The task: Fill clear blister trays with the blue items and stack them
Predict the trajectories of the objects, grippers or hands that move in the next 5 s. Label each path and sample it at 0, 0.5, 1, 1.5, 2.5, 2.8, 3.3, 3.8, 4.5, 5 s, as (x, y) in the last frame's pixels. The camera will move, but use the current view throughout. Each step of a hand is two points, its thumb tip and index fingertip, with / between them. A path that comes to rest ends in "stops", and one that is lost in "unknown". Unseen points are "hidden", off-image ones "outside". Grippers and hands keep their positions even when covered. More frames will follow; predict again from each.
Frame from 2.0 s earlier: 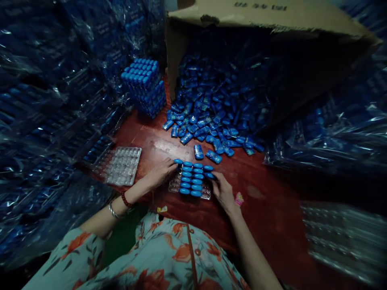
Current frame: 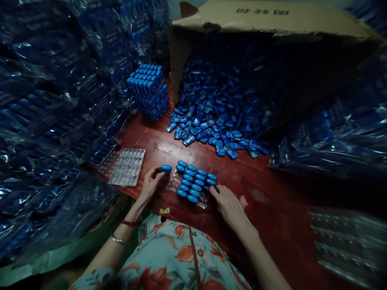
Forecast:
clear blister tray filled with blue items: (192, 186) (189, 183) (190, 183) (196, 184) (196, 184) (195, 183) (192, 179) stops
small blue packet: (165, 169) (174, 175) (175, 174) (176, 172) (177, 169) stops
small blue packet: (209, 188) (205, 183) (204, 182) (208, 178) stops
small blue packet: hidden hidden hidden hidden (167, 173) (179, 179) (175, 176) (173, 173) stops
small blue packet: hidden hidden hidden hidden (214, 191) (212, 190) (207, 184) (208, 180) stops
small blue packet: hidden hidden hidden hidden hidden hidden hidden (183, 134) (183, 134) (178, 140)
small blue packet: hidden hidden hidden hidden hidden hidden hidden (220, 149) (220, 149) (226, 155)
left hand: (164, 171)/(165, 168) (169, 176)/(175, 173) (171, 177)/(172, 173) (180, 167)/(187, 158) (165, 174)/(163, 169) (174, 179)/(178, 175) (169, 181)/(180, 174) (170, 177)/(180, 171) (174, 154)/(178, 148) (178, 143)/(183, 140)
right hand: (219, 194)/(209, 189) (215, 187)/(208, 183) (211, 186)/(201, 178) (208, 153)/(200, 149) (222, 198)/(213, 191) (220, 196)/(208, 195) (222, 194)/(207, 183) (212, 186)/(203, 177) (217, 176)/(214, 170) (225, 157)/(225, 149)

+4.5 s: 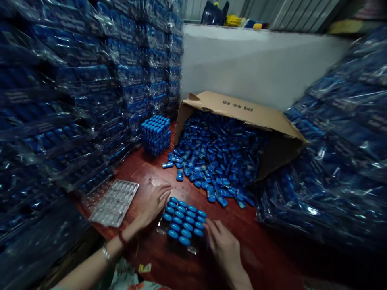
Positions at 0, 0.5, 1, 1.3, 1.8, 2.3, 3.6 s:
small blue packet: (180, 175) (173, 179) (162, 221) (163, 219) (165, 217) hidden (163, 220)
small blue packet: (211, 195) (216, 201) (204, 238) (199, 238) (194, 235) stops
small blue packet: hidden hidden hidden hidden hidden (207, 188) (150, 221)
small blue packet: hidden hidden hidden hidden hidden (221, 198) (193, 241)
left hand: (168, 193)/(173, 187) (173, 182)/(177, 179) (157, 224)/(162, 220) (155, 224)/(163, 220) (161, 225)/(168, 226) (211, 189)/(205, 185) (153, 220)/(155, 209)
right hand: (207, 224)/(204, 216) (215, 203)/(215, 195) (209, 244)/(207, 237) (206, 248)/(200, 237) (203, 247)/(189, 233) (220, 198)/(225, 197) (203, 248)/(188, 239)

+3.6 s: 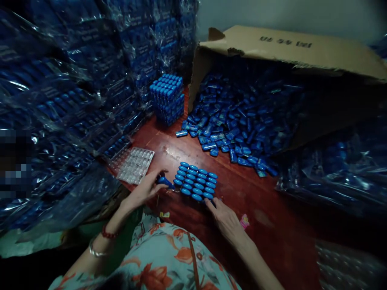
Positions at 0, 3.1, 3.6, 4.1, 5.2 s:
clear blister tray filled with blue items: (195, 183) (160, 70) stops
left hand: (168, 183)/(170, 173) (142, 81)/(139, 85) unknown
right hand: (216, 207)/(202, 199) (179, 48)/(174, 63) unknown

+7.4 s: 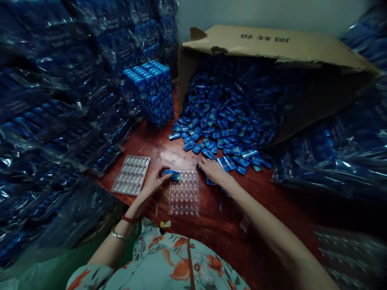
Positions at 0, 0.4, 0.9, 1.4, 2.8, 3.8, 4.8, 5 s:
clear blister tray: (184, 193) (184, 193) (184, 193) (188, 199) (189, 210) (188, 214) (187, 210) (187, 210)
small blue packet: (172, 175) (176, 170) (173, 177) (180, 184) hidden (188, 197) (189, 192) (189, 192)
small blue packet: (203, 168) (209, 176) (189, 195) (204, 195) hidden (193, 198) (201, 194) (201, 194)
small blue packet: (175, 136) (175, 136) (175, 136) (175, 136) (175, 136) (175, 136) (176, 137) (172, 147)
small blue packet: hidden hidden (215, 184) (215, 184) (215, 184) (215, 184) (196, 201) (200, 201)
left hand: (171, 173)/(170, 168) (175, 169)/(175, 163) (174, 180)/(175, 173) (179, 186)/(182, 183) (177, 193)/(186, 191) (181, 197)/(188, 196) (177, 141)/(177, 137) (171, 152)/(171, 150)
right hand: (207, 167)/(198, 162) (212, 176)/(213, 168) (193, 195)/(191, 189) (206, 195)/(202, 190) (199, 198)/(191, 189) (199, 201)/(191, 193) (208, 211)/(202, 204) (210, 210)/(202, 199)

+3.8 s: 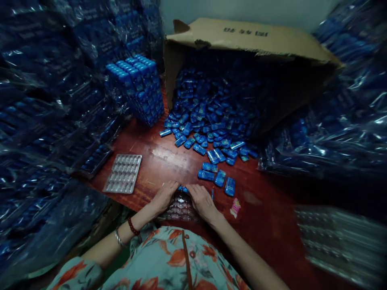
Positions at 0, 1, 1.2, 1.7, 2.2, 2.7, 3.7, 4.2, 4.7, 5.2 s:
clear blister tray: (181, 205) (181, 201) (181, 201) (181, 201) (183, 203) (184, 202) (183, 192) (183, 192) (187, 186) (189, 187)
small blue packet: (180, 188) (191, 171) stops
small blue packet: (186, 190) (198, 173) stops
small blue packet: (165, 132) (167, 132) (163, 142) (163, 191) (176, 190) (179, 188) (188, 176) stops
small blue packet: (206, 175) (188, 192) (193, 192) (189, 192) (189, 192) (189, 190) (197, 178) stops
small blue packet: hidden hidden hidden (211, 167) (211, 167) (211, 167) (208, 167) (171, 164) (177, 176) (183, 183)
small blue packet: (220, 178) (220, 178) (220, 178) (220, 178) (220, 178) (220, 178) (221, 196) (209, 209) (200, 188) (193, 185)
left hand: (174, 190)/(182, 189) (168, 137)/(168, 133) (162, 148)/(163, 146) (165, 193)/(162, 191) (174, 192)/(180, 187) (173, 194)/(181, 189) (206, 172)/(211, 166) (171, 167)/(171, 165) (173, 180)/(177, 174) (180, 189)/(186, 188)
right hand: (192, 193)/(184, 185) (200, 201)/(194, 195) (202, 199)/(195, 190) (197, 198)/(189, 194) (197, 197)/(187, 187) (194, 194)/(185, 185) (220, 198)/(226, 189) (209, 212)/(208, 205) (203, 193)/(198, 183) (196, 189)/(191, 190)

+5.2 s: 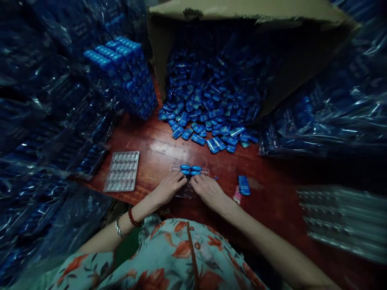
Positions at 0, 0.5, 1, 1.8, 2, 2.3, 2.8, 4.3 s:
small blue packet: hidden (178, 131) (172, 150) (181, 181) (183, 181) (182, 178) (188, 179) (190, 181)
small blue packet: hidden (214, 145) (220, 169) (196, 183) (194, 182) (199, 180) (199, 180) (202, 182)
left hand: (182, 183)/(188, 182) (175, 151)/(177, 147) (171, 151)/(172, 148) (175, 183)/(180, 178) (178, 184)/(184, 180) (175, 180)/(180, 181) (183, 183)/(190, 179) (171, 173)/(168, 162)
right hand: (198, 182)/(193, 183) (211, 162)/(210, 156) (221, 175)/(219, 165) (198, 187)/(194, 187) (197, 185)/(192, 182) (204, 185)/(197, 179) (204, 184)/(197, 178) (212, 194)/(199, 188)

